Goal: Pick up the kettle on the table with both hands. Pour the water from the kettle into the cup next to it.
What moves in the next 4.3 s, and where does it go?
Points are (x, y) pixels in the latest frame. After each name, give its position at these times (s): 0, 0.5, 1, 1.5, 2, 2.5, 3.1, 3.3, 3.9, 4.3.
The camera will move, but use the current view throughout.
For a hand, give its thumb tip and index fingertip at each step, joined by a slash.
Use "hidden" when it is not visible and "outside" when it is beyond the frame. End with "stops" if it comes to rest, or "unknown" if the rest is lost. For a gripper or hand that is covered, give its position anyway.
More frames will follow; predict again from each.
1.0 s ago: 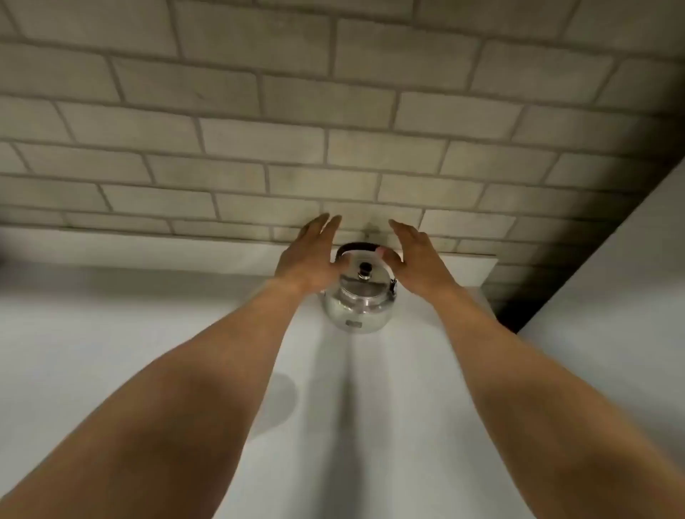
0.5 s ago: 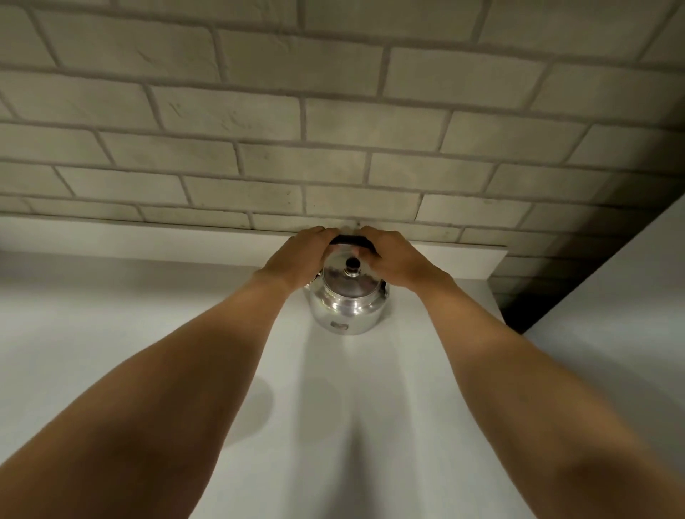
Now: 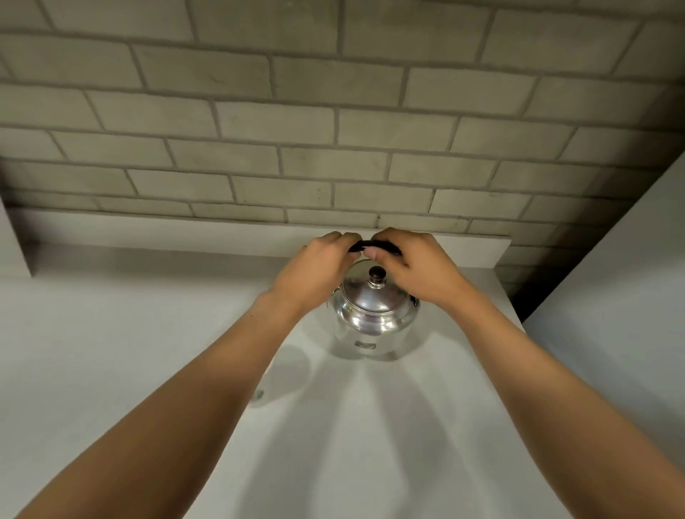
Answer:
silver kettle with black handle: (374, 304) (358, 369) (347, 374) (319, 378) (320, 369) (328, 362) (329, 353) (328, 351) (322, 348) (316, 348)
left hand: (355, 252)/(357, 242) (365, 391)/(348, 331) (366, 380)/(341, 322) (348, 369)/(306, 316) (343, 356)/(302, 312) (344, 345)/(307, 307) (342, 340)/(307, 304) (341, 338)/(303, 303) (335, 334)/(305, 298) (330, 333)/(301, 298)
right hand: (370, 246)/(368, 249) (359, 296)/(362, 291) (343, 299)/(347, 291) (280, 302)/(292, 282) (247, 307)/(262, 285) (238, 305)/(251, 285) (228, 307)/(249, 289) (225, 306)/(245, 286) (224, 301)/(243, 285) (221, 306)/(244, 295)

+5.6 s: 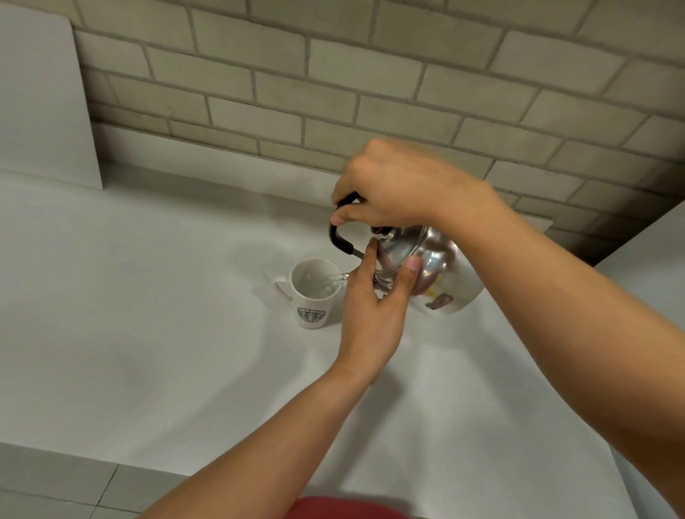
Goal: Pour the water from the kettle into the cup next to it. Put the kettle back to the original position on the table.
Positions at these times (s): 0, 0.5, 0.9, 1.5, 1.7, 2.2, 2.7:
silver kettle with black handle: (420, 257) (421, 285) (433, 309) (421, 245) (418, 223) (399, 225) (399, 225)
left hand: (418, 256)/(386, 229) (423, 295)/(395, 254) (416, 245)/(411, 216) (406, 189)/(410, 190) (402, 174)/(408, 174) (386, 185)/(389, 182) (393, 191)/(385, 170)
right hand: (328, 217)/(343, 211) (409, 219)/(412, 204) (444, 244)/(446, 227) (464, 218)/(458, 208) (458, 199)/(452, 198) (435, 205)/(428, 205) (431, 207)/(440, 192)

